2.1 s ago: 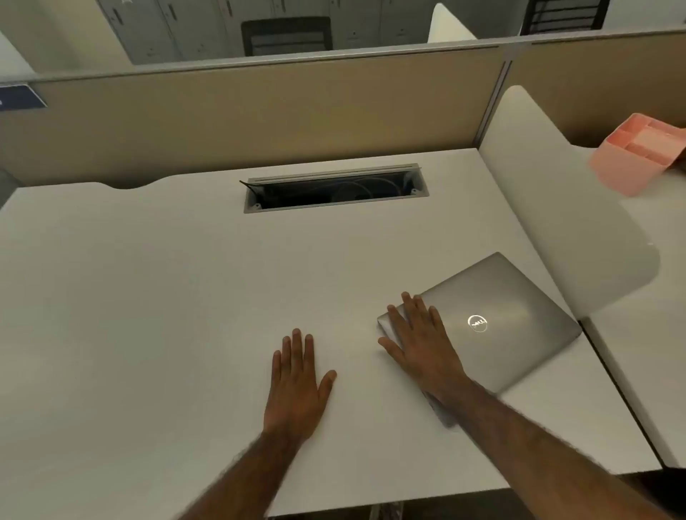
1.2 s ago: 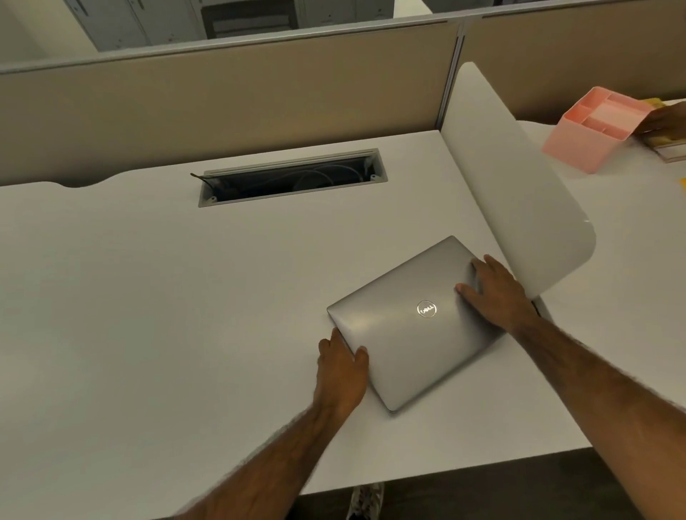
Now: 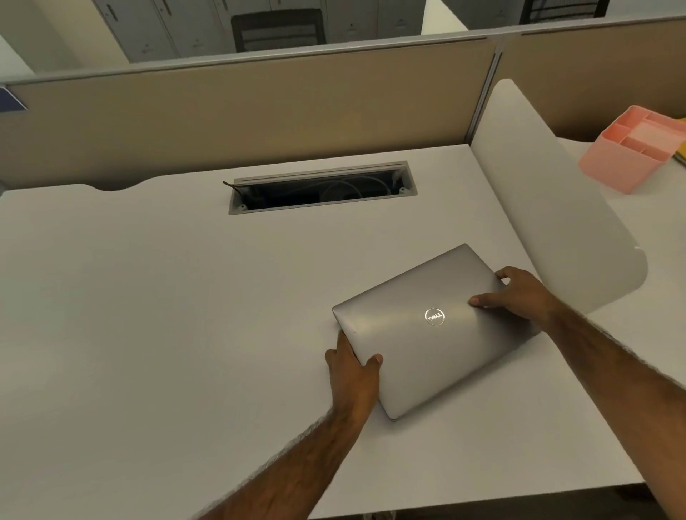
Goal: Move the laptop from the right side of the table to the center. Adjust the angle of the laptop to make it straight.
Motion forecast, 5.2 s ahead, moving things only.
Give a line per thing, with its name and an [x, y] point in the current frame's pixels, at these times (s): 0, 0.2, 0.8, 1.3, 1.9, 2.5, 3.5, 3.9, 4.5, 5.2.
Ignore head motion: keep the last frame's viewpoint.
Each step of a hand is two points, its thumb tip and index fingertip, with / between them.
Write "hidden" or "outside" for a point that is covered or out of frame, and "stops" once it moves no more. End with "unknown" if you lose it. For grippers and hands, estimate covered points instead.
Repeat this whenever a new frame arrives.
silver Dell laptop: [434, 318] [402, 306] [278, 289] [241, 286] [242, 291] [244, 291] [241, 290] [232, 292] [227, 296] [226, 293]
left hand: [377, 357]/[359, 329] [345, 338]/[323, 312] [227, 311]/[213, 301] [193, 301]/[178, 292] [197, 306]/[180, 302] [189, 310]/[166, 309] [193, 318]/[172, 314] [192, 338]/[165, 341] [210, 354]/[183, 366] [206, 362]/[191, 360]
right hand: [471, 305]/[490, 286] [440, 291]/[463, 273] [322, 273]/[351, 259] [285, 275]/[317, 266] [283, 279]/[317, 270] [297, 281]/[322, 271] [286, 273]/[308, 254] [263, 259]/[290, 240] [243, 255]/[261, 236] [238, 254]/[256, 235]

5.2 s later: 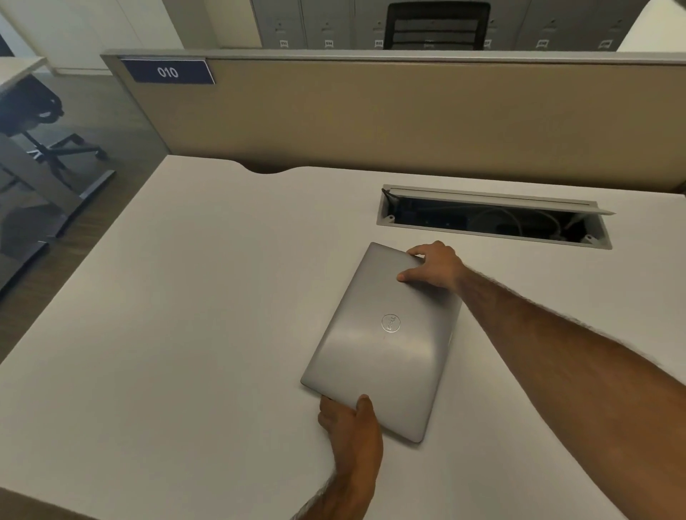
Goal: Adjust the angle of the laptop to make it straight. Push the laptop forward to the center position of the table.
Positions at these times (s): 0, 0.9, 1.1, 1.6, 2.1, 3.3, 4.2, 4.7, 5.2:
silver Dell laptop: [390, 326] [391, 327] [391, 327] [392, 328] [404, 323] [396, 329] stops
left hand: [363, 402]/[340, 389] [356, 304]/[347, 300] [359, 303]/[349, 297] [361, 307]/[349, 296] [366, 318]/[349, 304] [384, 369]/[356, 361] [392, 385]/[374, 374] [346, 298]/[330, 280] [353, 288]/[339, 283]
right hand: [395, 277]/[408, 256] [424, 349]/[444, 351] [418, 343]/[440, 344] [423, 339]/[439, 342] [433, 313]/[447, 311] [399, 293]/[410, 285] [406, 292]/[414, 279] [496, 327]/[510, 316] [458, 363]/[484, 366]

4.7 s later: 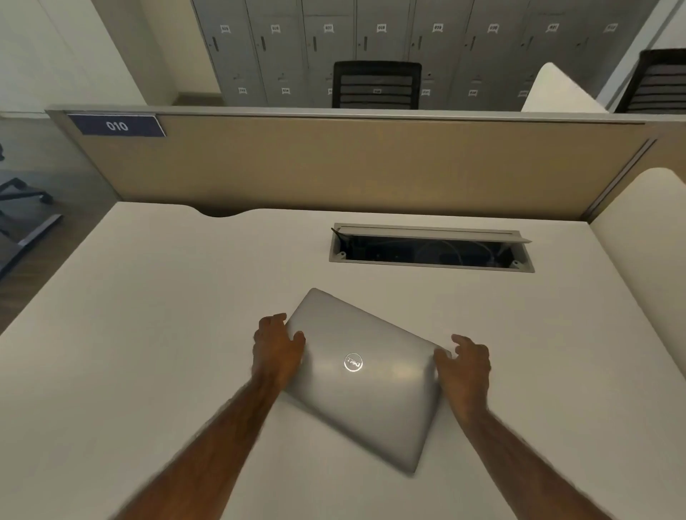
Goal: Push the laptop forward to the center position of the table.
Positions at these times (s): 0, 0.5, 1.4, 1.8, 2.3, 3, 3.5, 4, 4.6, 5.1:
silver Dell laptop: [354, 366] [353, 365] [369, 367] [392, 359] stops
left hand: [299, 336]/[284, 319] [306, 326]/[293, 322] [312, 341]/[296, 326] [328, 354]/[313, 340] [330, 353]/[315, 338] stops
right hand: [439, 352]/[452, 341] [408, 391]/[433, 391] [426, 370]/[453, 366] [444, 344]/[462, 341] [446, 349]/[461, 352] [445, 346]/[467, 342] [445, 347]/[469, 343] [444, 347]/[467, 344] [445, 348]/[464, 347] [445, 344]/[469, 341]

